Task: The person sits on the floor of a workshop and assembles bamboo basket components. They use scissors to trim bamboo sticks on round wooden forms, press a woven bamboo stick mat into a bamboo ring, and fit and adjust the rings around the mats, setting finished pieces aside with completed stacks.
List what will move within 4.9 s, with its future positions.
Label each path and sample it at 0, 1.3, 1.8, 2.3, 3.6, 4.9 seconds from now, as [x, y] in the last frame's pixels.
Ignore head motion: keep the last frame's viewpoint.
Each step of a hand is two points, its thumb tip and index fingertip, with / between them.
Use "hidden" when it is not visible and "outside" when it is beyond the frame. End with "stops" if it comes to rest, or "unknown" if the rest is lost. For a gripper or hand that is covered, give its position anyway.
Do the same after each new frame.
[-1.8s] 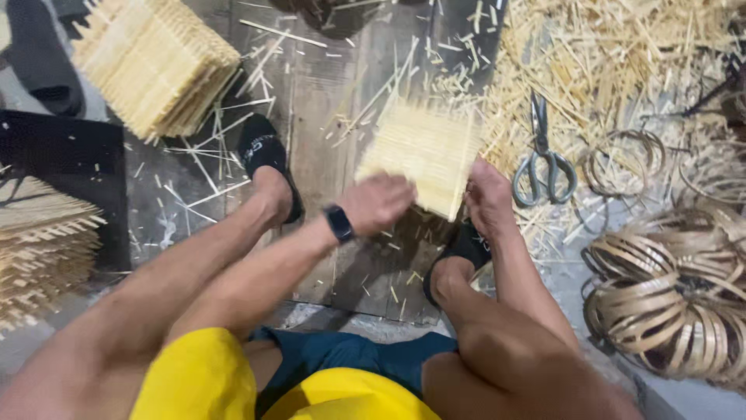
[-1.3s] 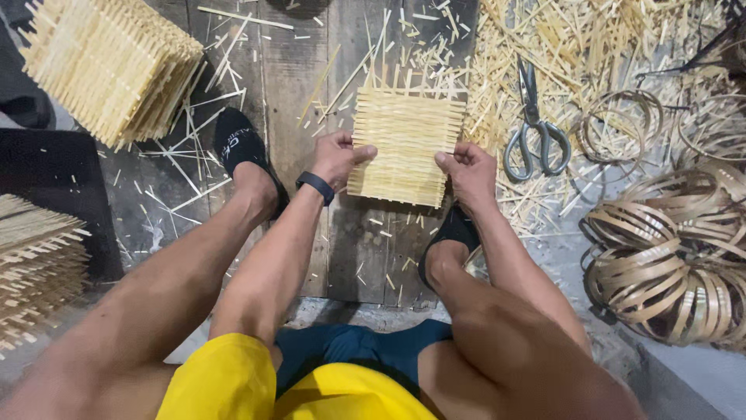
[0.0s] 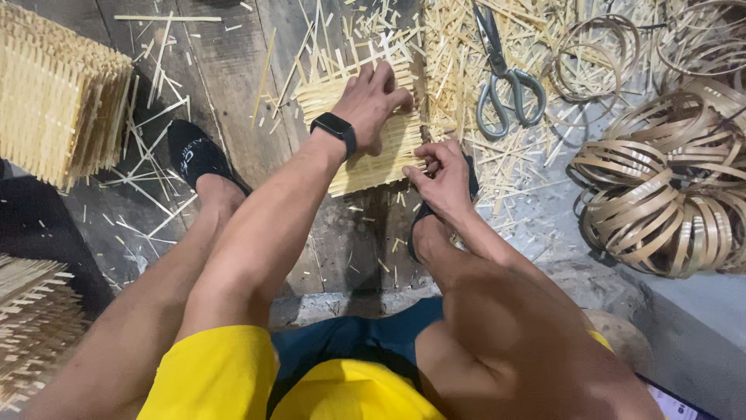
thin bamboo ring: [594, 58] [594, 58] [594, 58] [534, 85] [380, 138] [374, 125]
left hand: [369, 149]/[404, 109] [338, 136]/[325, 122] [332, 135]/[305, 110] [431, 83]/[433, 84] [309, 81]/[350, 96] [335, 116]/[331, 110]
right hand: [405, 171]/[415, 156] [410, 133]/[419, 128] [565, 79]/[608, 72] [627, 71]/[589, 94] [398, 108]/[391, 85] [415, 116]/[419, 112]

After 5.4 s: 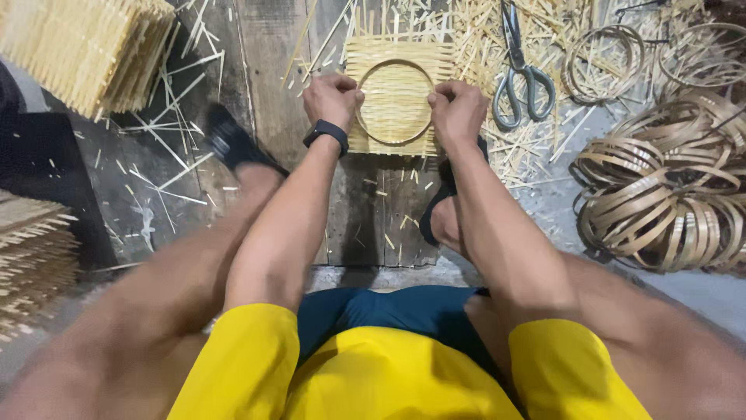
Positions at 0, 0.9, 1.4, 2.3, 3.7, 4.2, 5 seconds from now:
woven bamboo stick mat: [396, 97] [396, 97] [405, 95] [405, 66] [400, 73] [401, 54] [424, 40]
thin bamboo ring: [395, 102] [396, 106] [401, 108] [398, 80] [400, 82] [400, 84] [406, 86]
large metal scissors: [518, 68] [518, 68] [518, 68] [518, 68] [518, 68] [518, 68] [511, 110]
left hand: [358, 93]/[352, 85] [361, 95]/[356, 88] [408, 65]/[406, 61] [404, 24]/[401, 26] [388, 65]/[378, 26] [386, 131]/[397, 115] [386, 110]/[421, 69]
right hand: [435, 95]/[439, 90] [430, 98]/[435, 91] [387, 138]/[386, 157] [382, 111]/[386, 123] outside [519, 113]/[529, 106] [494, 126]/[515, 119]

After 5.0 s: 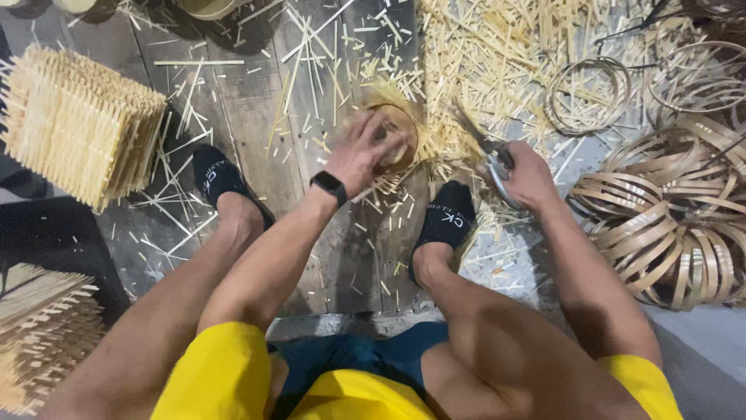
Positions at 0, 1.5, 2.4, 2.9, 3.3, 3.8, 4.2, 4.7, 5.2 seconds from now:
woven bamboo stick mat: [392, 103] [379, 116] [384, 106] [387, 109] [380, 117] [372, 108] [378, 105] hidden hidden
large metal scissors: [492, 154] [456, 132] [462, 143] [441, 140] [436, 136] [449, 133] stops
left hand: [371, 160]/[398, 123] [389, 162]/[379, 123] [401, 159]/[372, 124] [397, 169]/[384, 126] [396, 170]/[392, 127] [401, 163]/[397, 128] [389, 169]/[381, 123] [383, 172]/[392, 128] [383, 176]/[401, 149]
right hand: [478, 168]/[502, 157] [469, 151]/[491, 132] [461, 161]/[482, 151] [457, 154]/[477, 142] [458, 149]/[478, 140] [464, 155]/[481, 136] [467, 151]/[483, 134] [462, 150]/[483, 137] [459, 152]/[485, 132]

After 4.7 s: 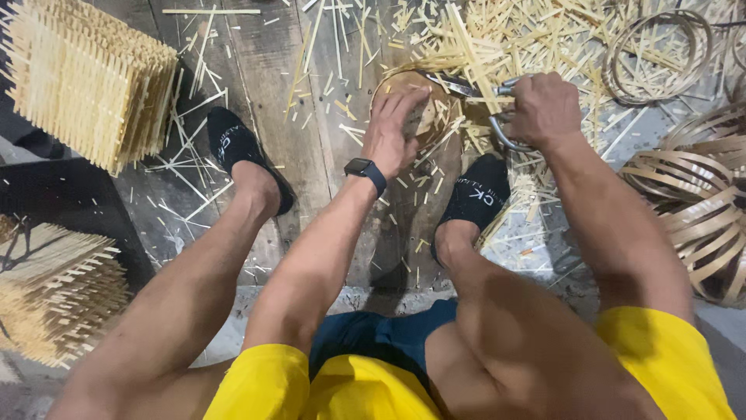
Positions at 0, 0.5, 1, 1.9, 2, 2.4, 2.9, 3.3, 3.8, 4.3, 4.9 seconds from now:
thin bamboo ring: [411, 113] [412, 116] [412, 121] [408, 115] [411, 117] [427, 129] [426, 124] [426, 120] [422, 114] [426, 125] outside
large metal scissors: [483, 96] [485, 98] [533, 91] [557, 45] [542, 45] stops
round wooden form with block handle: [416, 111] [415, 115] [417, 120] [408, 119] [408, 119] [426, 131] [427, 125] [426, 119] [422, 113] [432, 123] [460, 137]
left hand: [410, 142]/[424, 92] [409, 146]/[432, 116] [407, 151]/[429, 120] [393, 80]/[381, 64] [402, 80]/[393, 67] [434, 92]/[436, 75] [394, 111]/[389, 107] [392, 109]/[389, 107] [399, 127]/[403, 130] [419, 106]/[417, 97] outside
right hand: [498, 119]/[524, 104] [495, 121]/[527, 98] [527, 101]/[554, 98] [560, 35]/[581, 32] [536, 75]/[558, 53] [450, 116]/[454, 112] [458, 123]/[459, 123] [461, 117]/[460, 122] [446, 138]/[444, 143] [423, 135]/[436, 121] [483, 141]/[471, 142]

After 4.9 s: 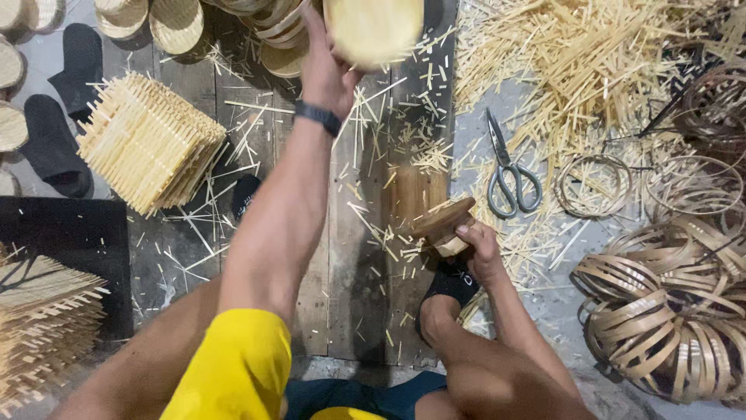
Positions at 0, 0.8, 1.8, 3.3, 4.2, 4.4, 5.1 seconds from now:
round wooden form with block handle: [445, 224] [403, 205] [396, 210] hidden hidden hidden hidden
woven bamboo stick mat: [138, 142] [138, 142] [361, 154] [398, 204] stops
thin bamboo ring: [593, 187] [593, 187] [593, 187] [597, 186] [427, 291] [413, 274] [397, 226]
left hand: [308, 24]/[341, 37] [324, 161]/[307, 144] [349, 196]/[348, 187] [329, 183]/[307, 160] [367, 169]/[381, 226] [376, 169]/[387, 207] [375, 169]/[364, 193]
right hand: [464, 231]/[453, 231] [431, 213]/[429, 216] [458, 207]/[446, 208] [582, 206]/[584, 211] [397, 229]/[402, 227] [395, 215]/[402, 204] [435, 173]/[449, 204]

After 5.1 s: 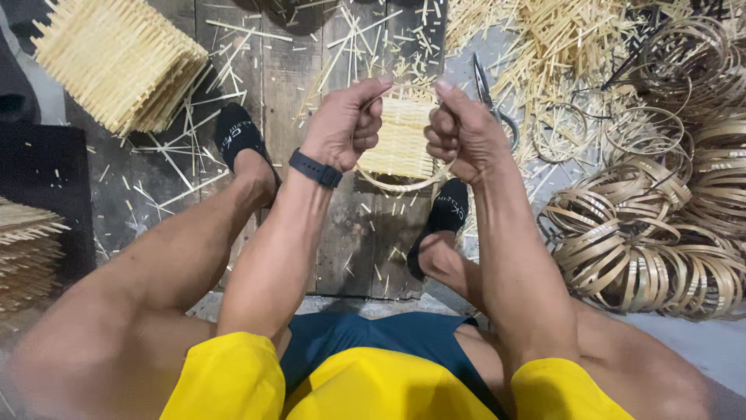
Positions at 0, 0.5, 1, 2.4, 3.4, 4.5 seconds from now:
woven bamboo stick mat: [397, 136] [397, 136] [397, 136] [397, 136] [403, 133] [418, 114]
thin bamboo ring: [402, 140] [399, 141] [395, 126] [393, 134] [397, 132] [420, 113]
left hand: [384, 78]/[372, 103] [372, 85]/[371, 109] [356, 94]/[358, 106] [362, 132]/[356, 129] [401, 109]/[398, 108] [391, 127]/[395, 110]
right hand: [444, 80]/[454, 116] [430, 94]/[448, 121] [434, 122]/[436, 120] [424, 136]/[430, 133] [384, 168]/[380, 184] [566, 99]/[580, 97]

